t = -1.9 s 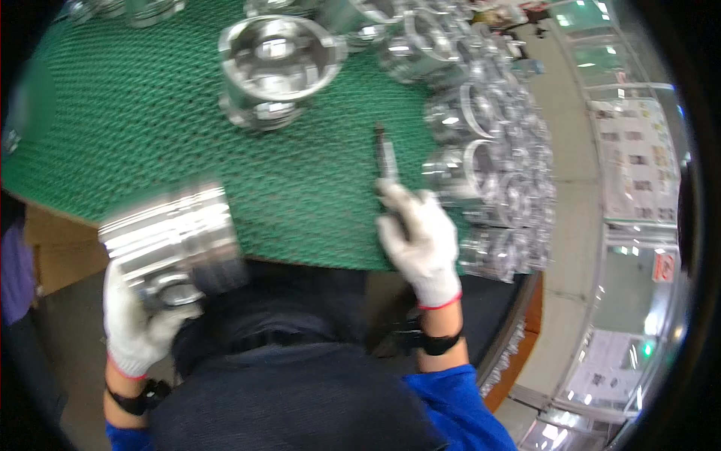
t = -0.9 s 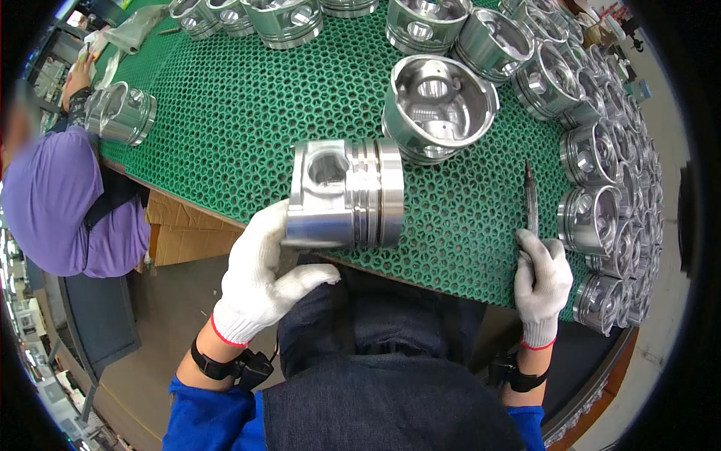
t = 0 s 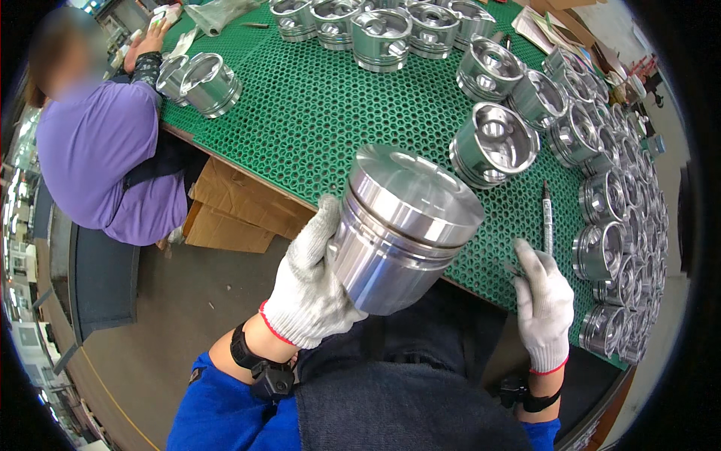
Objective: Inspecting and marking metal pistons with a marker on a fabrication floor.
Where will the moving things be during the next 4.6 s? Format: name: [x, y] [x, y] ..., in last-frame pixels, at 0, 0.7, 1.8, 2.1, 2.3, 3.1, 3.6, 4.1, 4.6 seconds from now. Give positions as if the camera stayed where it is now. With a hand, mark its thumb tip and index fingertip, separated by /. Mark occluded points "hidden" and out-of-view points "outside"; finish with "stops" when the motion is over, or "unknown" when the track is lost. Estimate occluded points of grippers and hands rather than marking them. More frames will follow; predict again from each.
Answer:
silver metal piston: [400, 229] [483, 239] [502, 233] [495, 217] [475, 229] [474, 238] stops
small thin metal scraper: [513, 271] hidden [516, 293] [519, 288] [520, 285] [524, 274] stops
left hand: [318, 196]/[378, 191] [456, 291]/[463, 255] [478, 331]/[484, 262] [477, 273]/[486, 248] [459, 301]/[475, 267] unknown
right hand: [518, 281]/[518, 244] [524, 316]/[523, 278] [523, 307]/[509, 285] [520, 280]/[516, 253] [501, 286]/[497, 264] [525, 287]/[512, 265] [525, 286]/[513, 263] [525, 289]/[514, 263] [524, 294]/[514, 267]

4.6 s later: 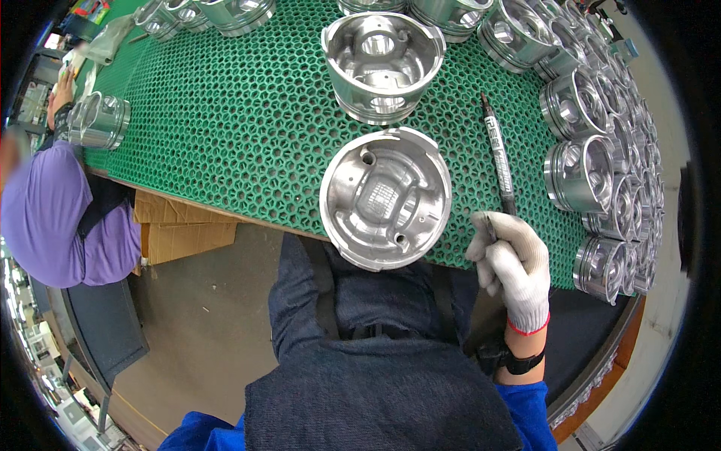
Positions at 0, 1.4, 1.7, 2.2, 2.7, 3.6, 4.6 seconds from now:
silver metal piston: [385, 200] [385, 200] [385, 200] [385, 200] [385, 200] [385, 200] [238, 106]

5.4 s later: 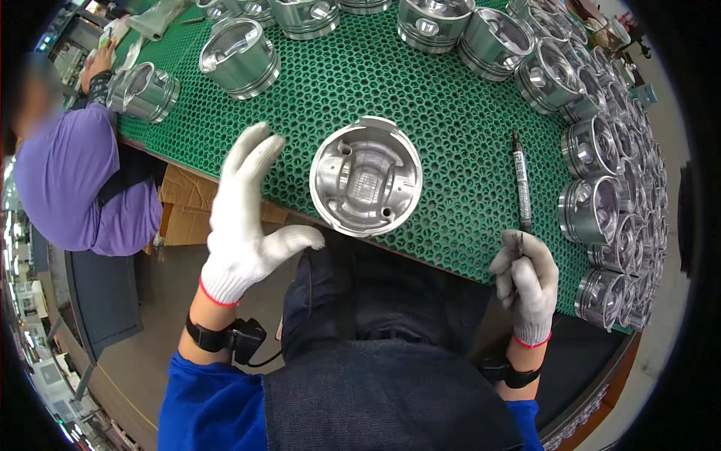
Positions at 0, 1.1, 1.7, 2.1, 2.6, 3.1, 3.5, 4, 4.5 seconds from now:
silver metal piston: [366, 177] [323, 191] [330, 216] [342, 160] [354, 144] [353, 147] [325, 174] [328, 198] [352, 173]
left hand: [328, 246]/[271, 135] [285, 173]/[290, 159] [338, 292]/[336, 239] [351, 227]/[331, 171] [315, 207]/[298, 125] [344, 228]/[367, 176] [302, 222]/[288, 236] [289, 170]/[314, 151] [350, 231]/[346, 206]

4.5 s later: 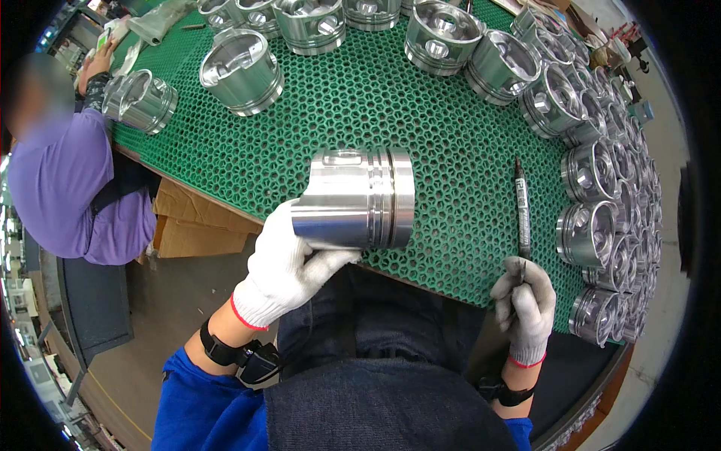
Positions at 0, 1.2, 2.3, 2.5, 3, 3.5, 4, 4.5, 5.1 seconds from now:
silver metal piston: [241, 73] [241, 73] [241, 73] [241, 73] [212, 106] [392, 222] [395, 268] [393, 280] [421, 282]
silver metal piston: [356, 200] [370, 215] hidden hidden hidden hidden hidden hidden hidden
black and white marker pen: [523, 210] [476, 292] [541, 238] [546, 247] [544, 236] [540, 235] [543, 238] stops
left hand: [355, 260]/[351, 234] [337, 262]/[352, 225] [370, 303]/[392, 257] [341, 296]/[362, 253] [217, 113]/[204, 110] [373, 276]/[369, 238] [364, 306]/[383, 267] [377, 308]/[394, 278] [384, 316]/[406, 295]
right hand: [517, 289]/[506, 262] [510, 345]/[469, 310] [522, 272]/[523, 253] [529, 280]/[530, 260] [526, 268]/[526, 247] [514, 266]/[519, 247] [519, 270]/[524, 248] stops

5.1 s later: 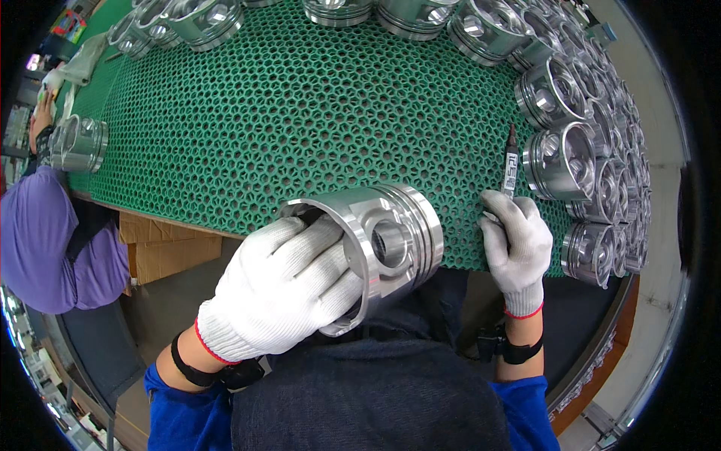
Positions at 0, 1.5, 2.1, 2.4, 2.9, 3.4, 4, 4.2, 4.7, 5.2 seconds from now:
silver metal piston: [366, 254] [108, 132] stops
silver metal piston: [206, 20] [206, 20] [206, 20] [206, 20] [268, 202] [289, 172] [303, 229] [300, 228] [310, 240] [308, 219]
black and white marker pen: [509, 178] [512, 179] [510, 171] [512, 177] [512, 176] [509, 177] [509, 181] [504, 180] [506, 197] [495, 165]
small thin metal scraper: hidden hidden [487, 218] [488, 223] hidden hidden hidden hidden hidden [483, 181]
left hand: [331, 299]/[347, 273] [177, 31]/[186, 11] [274, 213]/[257, 180] [262, 237]/[245, 211] [237, 222]/[242, 180] [296, 246]/[245, 185] [301, 304]/[273, 245] [301, 301]/[264, 242] [293, 311]/[275, 258] [305, 299]/[258, 223]
right hand: [487, 221]/[487, 194] [484, 225]/[488, 201] [483, 221]/[486, 192] [482, 227]/[485, 198] [490, 221]/[491, 194] [493, 223]/[492, 197] [502, 235]/[499, 204] [503, 239]/[493, 201] [509, 243]/[489, 208] [510, 193]/[481, 163]

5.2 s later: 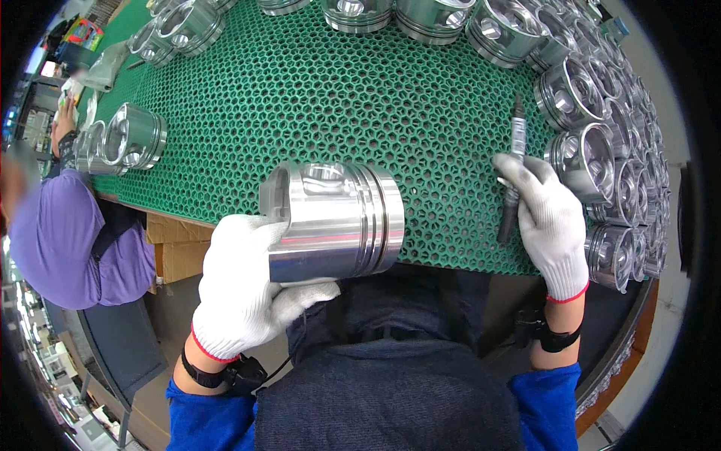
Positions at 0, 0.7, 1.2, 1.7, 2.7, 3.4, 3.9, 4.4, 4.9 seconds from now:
silver metal piston: [333, 221] [285, 219] [321, 162] [332, 182] [320, 206] [333, 185] [325, 186] [182, 159] [159, 155]
small thin metal scraper: [504, 183] [476, 223] [508, 232] hidden hidden [396, 214] [456, 203] [469, 203] [473, 224]
left hand: [329, 299]/[284, 225] [168, 215]/[242, 180] [331, 242]/[319, 196] [322, 160]/[312, 151] [334, 273]/[307, 236] [365, 269]/[351, 237] [306, 335]/[298, 265] [206, 198]/[186, 187] [155, 69]/[158, 31]
right hand: [530, 195]/[501, 165] [490, 247]/[474, 212] [513, 250]/[482, 222] [432, 199]/[400, 163] [509, 263]/[469, 218] [420, 235]/[401, 204] [467, 218]/[443, 200] [475, 218]/[457, 199] [481, 242]/[460, 220]

